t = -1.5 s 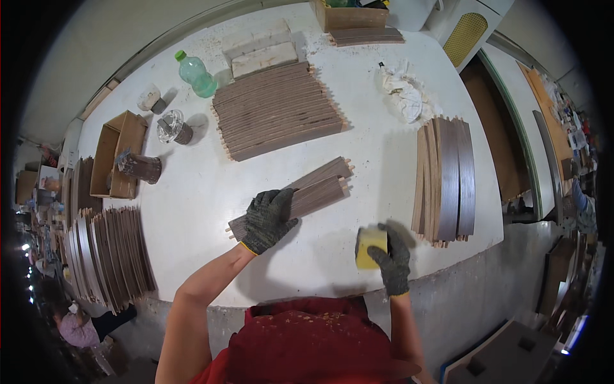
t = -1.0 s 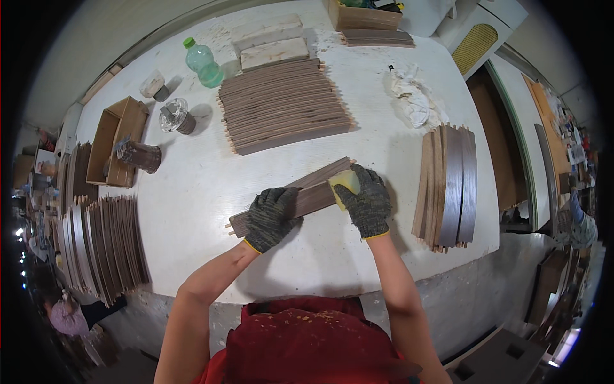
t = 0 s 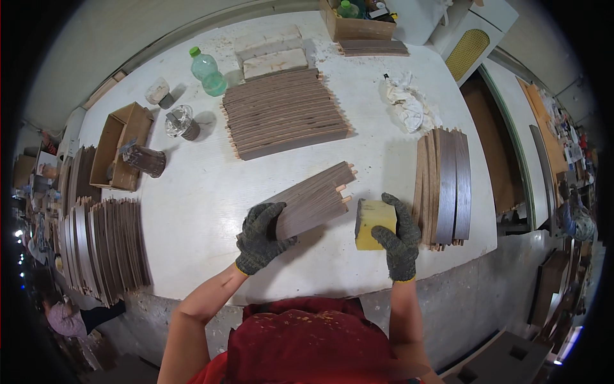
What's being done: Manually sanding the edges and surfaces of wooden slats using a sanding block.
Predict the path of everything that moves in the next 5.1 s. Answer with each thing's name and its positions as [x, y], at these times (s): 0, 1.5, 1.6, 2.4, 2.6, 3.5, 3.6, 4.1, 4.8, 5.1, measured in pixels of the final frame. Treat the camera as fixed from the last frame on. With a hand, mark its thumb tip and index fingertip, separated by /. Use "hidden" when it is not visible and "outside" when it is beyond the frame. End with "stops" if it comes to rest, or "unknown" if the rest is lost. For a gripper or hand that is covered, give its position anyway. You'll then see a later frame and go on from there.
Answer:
yellow sanding block: [375, 225] [301, 275] [304, 276] [367, 264] [370, 266] [360, 259] [353, 269] [363, 258] [373, 239] [360, 157]
brown wooden slat: [298, 214] [275, 203] [271, 205] [268, 199] [282, 198] [288, 200] [290, 199] [287, 205] [302, 209] [317, 236]
left hand: [292, 237]/[282, 205] [271, 175]/[292, 181] [266, 174]/[286, 179] [262, 175]/[280, 169] [279, 173]/[300, 160] [296, 184]/[287, 163] [297, 182]/[288, 162] [292, 188]/[288, 167] [291, 195]/[315, 187] [317, 214]/[334, 206]
right hand: [374, 228]/[386, 199] [305, 292]/[300, 258] [311, 295]/[303, 262] [362, 271]/[375, 237] [365, 275]/[379, 236] [365, 274]/[354, 240] [360, 283]/[354, 243] [366, 265]/[361, 236] [364, 249]/[381, 210] [354, 163]/[373, 122]

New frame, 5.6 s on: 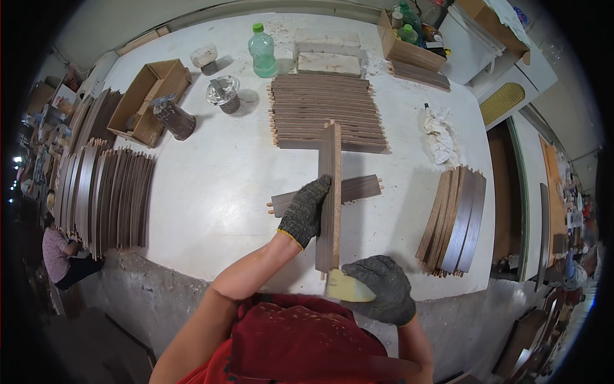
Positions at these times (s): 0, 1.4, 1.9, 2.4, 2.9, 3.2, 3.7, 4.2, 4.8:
yellow sanding block: [349, 286] [366, 285] [366, 283] [363, 283] [372, 283] [402, 259] [394, 231] [395, 256] [415, 248]
brown wooden slat: [330, 197] [402, 214] [472, 222] stops
brown wooden slat: [345, 190] [345, 190] [345, 190] [345, 190] [331, 194] [345, 213] [343, 224] [344, 217] [361, 238]
left hand: [322, 178]/[330, 181] [398, 194]/[403, 196] [470, 221]/[464, 202] [457, 217]/[464, 187] [325, 210]/[327, 178] [330, 233]/[338, 201] [329, 237]/[341, 208] [326, 237]/[331, 201] [348, 275]/[357, 229]
right hand: [344, 297]/[350, 268] [364, 281]/[377, 265] [365, 284]/[375, 266] [363, 285]/[374, 266] [371, 283]/[381, 265] [393, 265]/[419, 244] [385, 235]/[412, 214] [386, 260]/[408, 241] [402, 256]/[435, 225]

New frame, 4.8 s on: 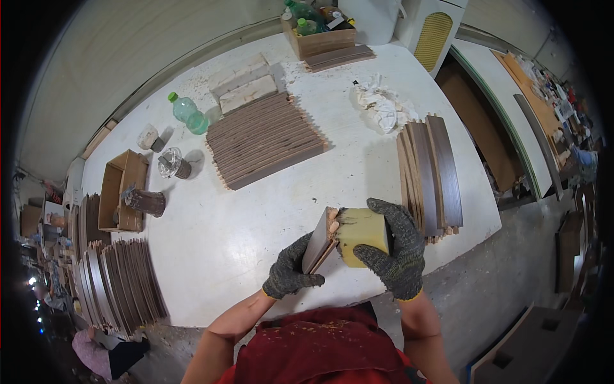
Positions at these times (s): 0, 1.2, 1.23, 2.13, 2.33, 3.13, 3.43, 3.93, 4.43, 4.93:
yellow sanding block: [362, 236] [333, 278] [329, 281] [371, 272] [382, 271] [357, 274] [326, 290] [383, 280] [371, 288] [373, 287]
brown wooden slat: [319, 244] [284, 224] [285, 224] [289, 216] [284, 226] [295, 225] [308, 217] [313, 207] [363, 203] [368, 201]
left hand: [325, 282]/[320, 235] [269, 190]/[295, 195] [271, 189]/[296, 196] [272, 192]/[292, 192] [284, 201]/[304, 198] [301, 210]/[297, 198] [314, 211]/[309, 198] [308, 191]/[318, 186] [353, 186]/[362, 193] [358, 186]/[360, 184]
right hand: [353, 249]/[373, 204] [332, 289]/[340, 253] [329, 293]/[334, 258] [362, 281]/[378, 247] [383, 277]/[388, 241] [363, 286]/[353, 258] [338, 306]/[323, 273] [379, 284]/[389, 256] [370, 289]/[375, 269] [372, 287]/[375, 268]

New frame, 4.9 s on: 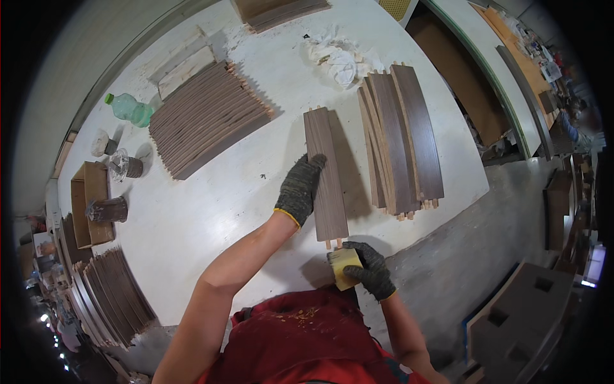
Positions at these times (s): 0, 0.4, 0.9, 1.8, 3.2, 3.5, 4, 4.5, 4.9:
yellow sanding block: [345, 268] [348, 268] [355, 265] [336, 246] [306, 245] [302, 241] [319, 222] [258, 292] [291, 273]
brown wooden slat: [326, 175] [353, 158] [353, 153] stops
brown wooden slat: hidden [228, 145] [225, 148] [249, 198] [265, 230] [271, 243] [224, 227] [229, 207] [223, 215]
left hand: [315, 156]/[319, 152] [352, 157]/[334, 138] [238, 163]/[220, 137] [251, 218]/[239, 190] [264, 271]/[254, 219] [271, 286]/[265, 234] [209, 229]/[238, 200] [206, 186]/[231, 185] [195, 185]/[220, 187]
right hand: [344, 269]/[346, 245] [347, 270]/[347, 247] [355, 267]/[353, 242] [333, 247]/[346, 218] [301, 261]/[315, 212] [296, 254]/[306, 210] [312, 228]/[328, 189] [268, 304]/[250, 276] [301, 285]/[287, 261]

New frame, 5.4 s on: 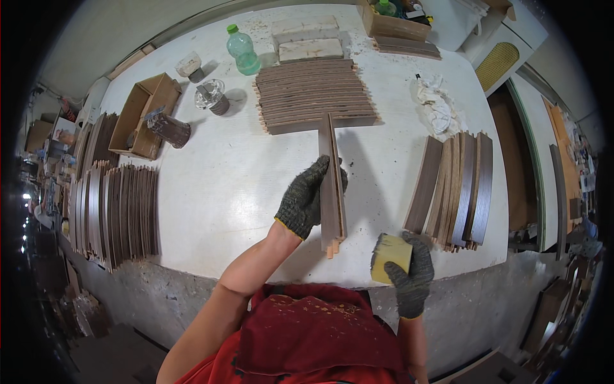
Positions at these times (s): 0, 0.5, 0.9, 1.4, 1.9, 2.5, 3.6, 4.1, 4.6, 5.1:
yellow sanding block: [391, 259] [379, 261] [360, 256] [376, 275] [378, 277] [381, 274] [375, 208] [373, 219] [398, 233] [393, 217]
brown wooden slat: [331, 180] [340, 184] [338, 183] [378, 190] [420, 187] [425, 188] stops
brown wooden slat: hidden hidden hidden hidden [320, 125] [324, 138] [317, 203] [317, 205] [330, 207] [328, 238]
left hand: [318, 157]/[337, 161] [343, 178]/[344, 160] [345, 180]/[337, 161] [376, 178]/[379, 180] [419, 184]/[411, 160] [322, 157]/[325, 132] [319, 221]/[324, 187] [317, 221]/[322, 188] [324, 244]/[325, 193] [313, 274]/[338, 235]
right hand: [382, 266]/[404, 239] [371, 275]/[392, 243] [364, 278]/[353, 248] [371, 278]/[384, 255] [376, 277]/[388, 260] [378, 274]/[388, 257] [364, 213]/[393, 186] [365, 223]/[387, 200] [385, 243]/[416, 211] [378, 225]/[407, 193]

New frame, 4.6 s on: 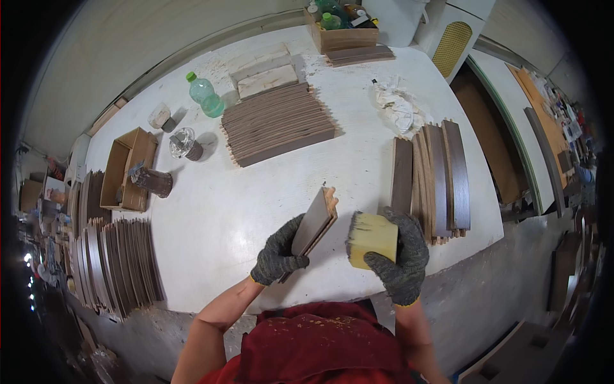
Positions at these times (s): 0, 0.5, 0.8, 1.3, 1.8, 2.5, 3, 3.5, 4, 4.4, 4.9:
yellow sanding block: [372, 241] [364, 227] [373, 229] [319, 283] [350, 271] [371, 265] [330, 275] [375, 274] [372, 285] stops
brown wooden slat: [310, 228] [313, 258] [294, 233] [299, 215] [286, 214] [308, 213] [310, 208] [318, 203] [394, 191] [400, 190] [400, 190]
brown wooden slat: hidden hidden hidden hidden hidden hidden hidden hidden [289, 147] [289, 147] [293, 160]
left hand: [310, 264]/[303, 216] [305, 294]/[324, 253] [280, 224]/[312, 210] [285, 184]/[309, 190] [265, 182]/[294, 184] [303, 198]/[314, 189] [313, 201]/[308, 189] [318, 189]/[320, 180] [397, 178]/[388, 167] [374, 184]/[365, 159] [297, 177]/[292, 152]
right hand: [362, 253]/[386, 216] [352, 237]/[372, 201] [365, 231]/[383, 203] [322, 297]/[323, 261] [349, 281]/[354, 254] [367, 273]/[382, 239] [339, 292]/[319, 270] [371, 282]/[380, 254] [370, 283]/[377, 268] stops

